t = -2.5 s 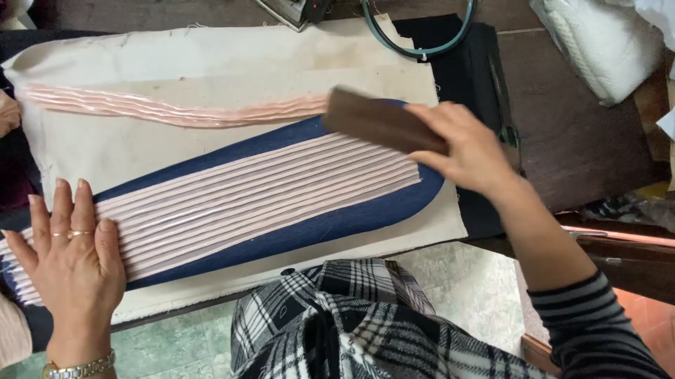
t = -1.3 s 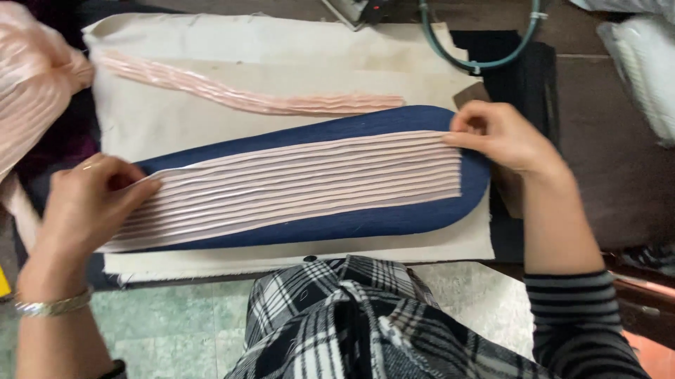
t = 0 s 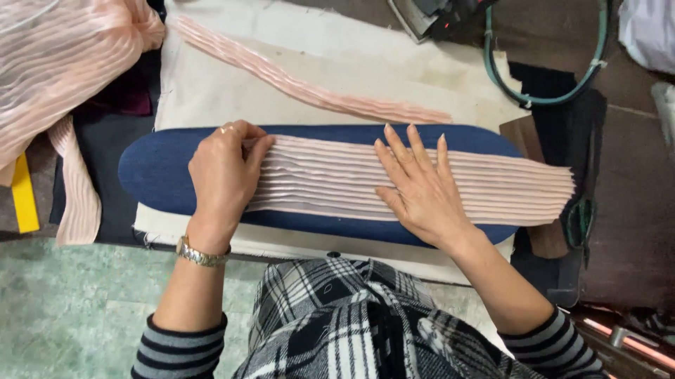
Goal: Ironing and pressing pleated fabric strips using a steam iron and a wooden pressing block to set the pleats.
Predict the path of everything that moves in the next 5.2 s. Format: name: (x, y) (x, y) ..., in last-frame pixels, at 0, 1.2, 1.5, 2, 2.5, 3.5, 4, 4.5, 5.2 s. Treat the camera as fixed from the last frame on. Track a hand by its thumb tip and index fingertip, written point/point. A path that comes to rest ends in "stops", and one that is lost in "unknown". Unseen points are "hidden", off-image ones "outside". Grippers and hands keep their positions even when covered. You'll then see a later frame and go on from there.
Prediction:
wide pink pleated fabric strip: (406, 182) (381, 175) (379, 179) (378, 188) (315, 172) (387, 184) stops
steam iron with red knob: (438, 15) outside (507, 92) (491, 201) (403, 193) (269, 176) (171, 205) (408, 184) (464, 191)
left hand: (268, 140)/(261, 139) (259, 145)/(256, 149) (253, 139)/(250, 144) (260, 139)/(255, 143) (259, 129)/(249, 136) (71, 190)/(71, 188) outside/(36, 257) (148, 217)/(151, 213) (255, 211)/(254, 218)
right hand: (375, 191)/(374, 145) outside (516, 36)/(556, 99) (477, 172)/(510, 213) (362, 166)/(398, 192) (183, 164)/(241, 172) (35, 245)/(113, 213) (345, 190)/(363, 181) (438, 172)/(471, 194)

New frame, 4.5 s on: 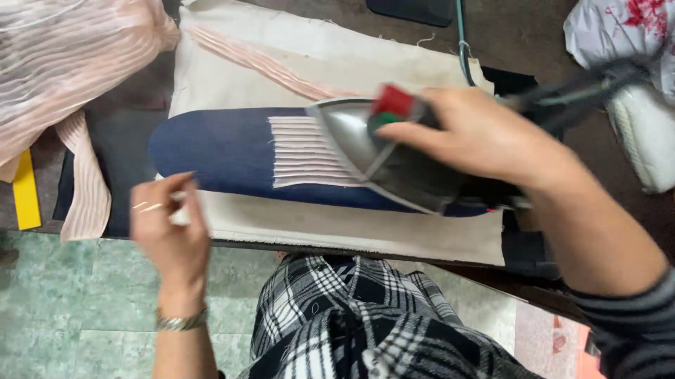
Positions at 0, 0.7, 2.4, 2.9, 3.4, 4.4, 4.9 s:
dark wooden pressing block: (505, 186) (505, 186) (505, 186) (505, 186) (505, 186) (556, 107) (366, 170)
steam iron with red knob: (417, 153) (461, 159) (278, 62) outside (424, 16) stops
left hand: (186, 182)/(190, 178) (282, 180)/(283, 185) unknown
right hand: (382, 131)/(391, 131) (446, 132)/(473, 151) (220, 2)/(249, 16) outside outside (539, 144)/(562, 110) (373, 192)/(361, 155)

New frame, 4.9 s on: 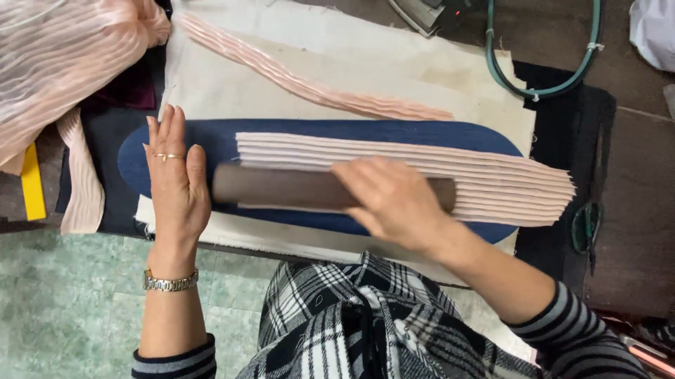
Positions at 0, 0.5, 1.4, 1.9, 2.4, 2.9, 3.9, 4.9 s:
dark wooden pressing block: (333, 191) (375, 52) (367, 42) stops
wide pink pleated fabric strip: (406, 177) (406, 177) (393, 174) (378, 147) (331, 152) (320, 170) (314, 173) (314, 173)
left hand: (196, 149)/(180, 110) (183, 129)/(183, 107) (264, 148)/(255, 137) (196, 101)/(193, 102) (151, 156)/(169, 172) (144, 207)/(170, 195) (343, 178)/(331, 126) (340, 181)/(321, 127)
right hand: (348, 212)/(333, 172) (378, 77)/(384, 30) (555, 149)/(526, 165) (589, 135)/(591, 139) (514, 200)/(506, 193) (537, 237)/(512, 221) (467, 199)/(480, 162) outside

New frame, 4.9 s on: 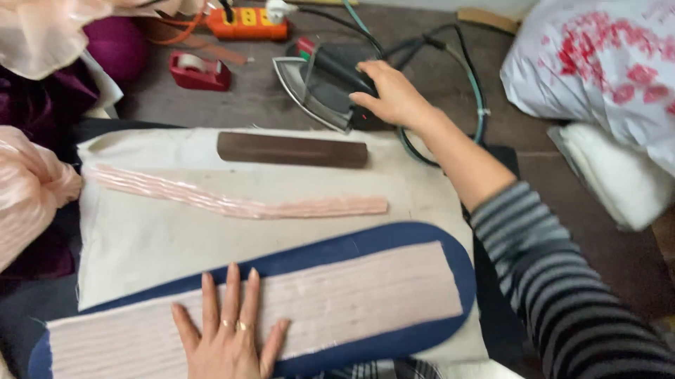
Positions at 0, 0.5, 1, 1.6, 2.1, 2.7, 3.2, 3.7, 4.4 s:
steam iron with red knob: (332, 84) (342, 89) (503, 214) (480, 340) (480, 336) (455, 286) (542, 285) (464, 303) (378, 313)
left hand: (287, 318)/(255, 273) (289, 315)/(261, 273) (291, 318)/(262, 275) (287, 336)/(262, 283) (273, 333)/(246, 282) (275, 331)/(246, 283) (239, 333)/(210, 294) (182, 360)/(155, 315) (174, 354)/(142, 309)
right hand: (352, 96)/(358, 66) (324, 60)/(348, 78) (515, 181)/(546, 214) outside/(515, 358) (491, 365)/(514, 353) (438, 258)/(473, 275) (539, 246)/(584, 304) (497, 341)/(514, 307) (394, 346)/(429, 307)

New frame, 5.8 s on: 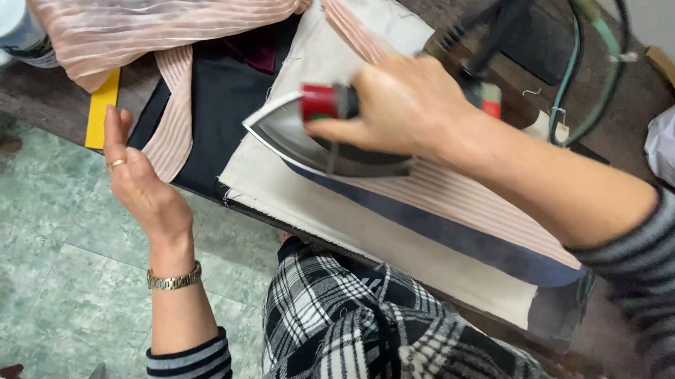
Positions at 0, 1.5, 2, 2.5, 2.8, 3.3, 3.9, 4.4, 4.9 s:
dark wooden pressing block: (486, 82) (486, 82) (486, 82) (478, 63) (480, 61) (385, 128) (385, 174) (525, 212) (591, 249)
steam iron with red knob: (343, 132) (628, 252) (557, 42) (533, 50) stops
left hand: (127, 154)/(109, 111) (272, 93)/(268, 58) unknown
right hand: (303, 128)/(381, 118) (655, 213)/outside (557, 14)/(558, 29) (446, 90)/(466, 40) (457, 67)/(470, 30) (354, 154)/(355, 90) (358, 197)/(356, 138) (489, 222)/(512, 175) (583, 244)/(614, 233)

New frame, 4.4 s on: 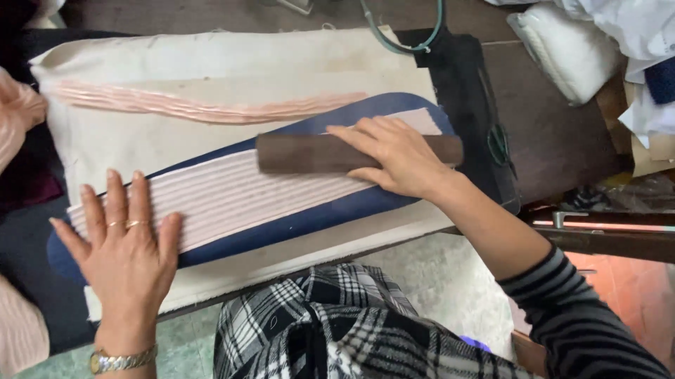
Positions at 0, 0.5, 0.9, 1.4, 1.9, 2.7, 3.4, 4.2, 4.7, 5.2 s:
dark wooden pressing block: (360, 153) (474, 116) (481, 88) (184, 186) (164, 174) (171, 194) (208, 198) (438, 125) (465, 118) (460, 101)
left hand: (179, 214)/(138, 176) (177, 214)/(141, 175) (120, 210)/(85, 176) (21, 292)/outside (23, 310)/outside (19, 301)/outside (32, 269)/outside (204, 190)/(171, 151) (196, 208)/(164, 166) (153, 257)/(164, 225)
right hand: (350, 176)/(330, 129) (463, 119)/(483, 90) (476, 99)/(501, 56) (185, 217)/(129, 167) (141, 203)/(120, 157) (178, 221)/(116, 182) (218, 226)/(164, 178) (420, 139)/(433, 88) (451, 115)/(476, 93) (447, 157)/(451, 125)

